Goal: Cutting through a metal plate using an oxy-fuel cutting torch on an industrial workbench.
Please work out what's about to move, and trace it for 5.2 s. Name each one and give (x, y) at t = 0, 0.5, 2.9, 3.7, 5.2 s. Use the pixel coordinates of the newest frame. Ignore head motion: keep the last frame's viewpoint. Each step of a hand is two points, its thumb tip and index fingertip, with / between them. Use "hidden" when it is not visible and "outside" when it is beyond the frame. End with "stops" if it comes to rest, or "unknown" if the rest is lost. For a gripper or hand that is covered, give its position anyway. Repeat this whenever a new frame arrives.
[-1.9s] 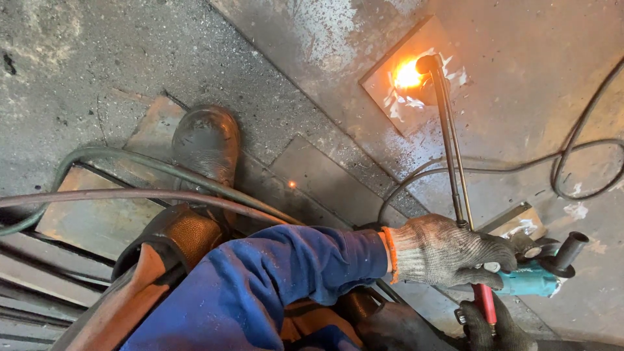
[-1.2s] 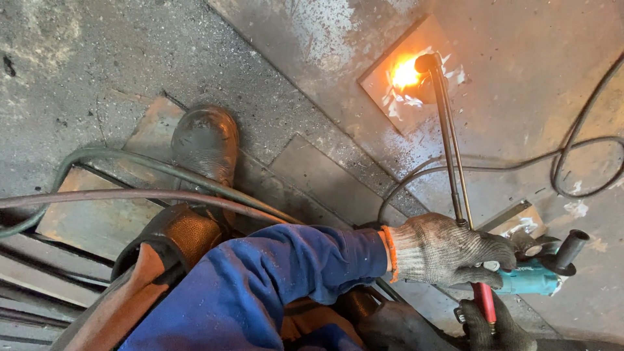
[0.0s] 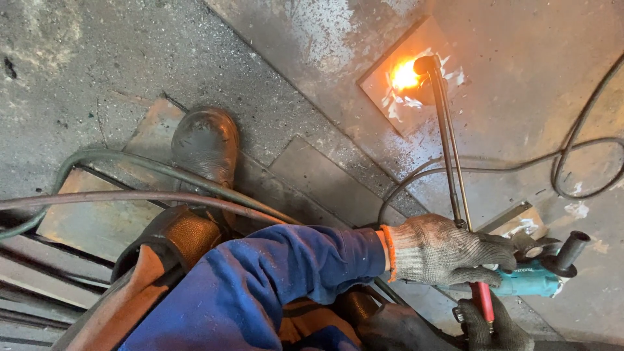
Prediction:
oxy-fuel cutting torch with red handle: (457, 189) (457, 189) (506, 194) (451, 196) (446, 194)
left hand: (493, 290)/(506, 271) (490, 287)/(508, 264) (464, 338)/(447, 320) (496, 301)/(505, 255) (485, 293)/(501, 269)

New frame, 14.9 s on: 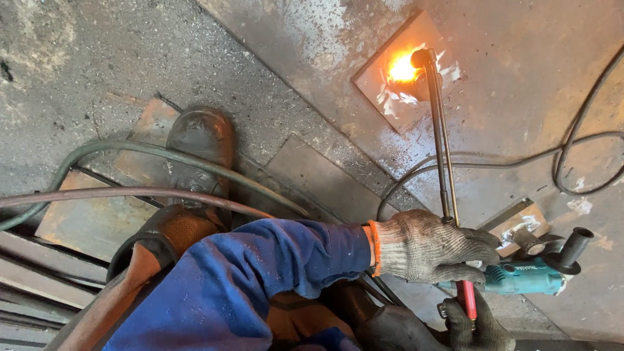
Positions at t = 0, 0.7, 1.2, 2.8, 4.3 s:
oxy-fuel cutting torch with red handle: (447, 186) (448, 188) (449, 187) (485, 172) (483, 211)
left hand: (475, 285)/(493, 261) (476, 285)/(495, 263) (476, 286)/(496, 264) (518, 282)/(533, 264) (491, 294)/(517, 283)

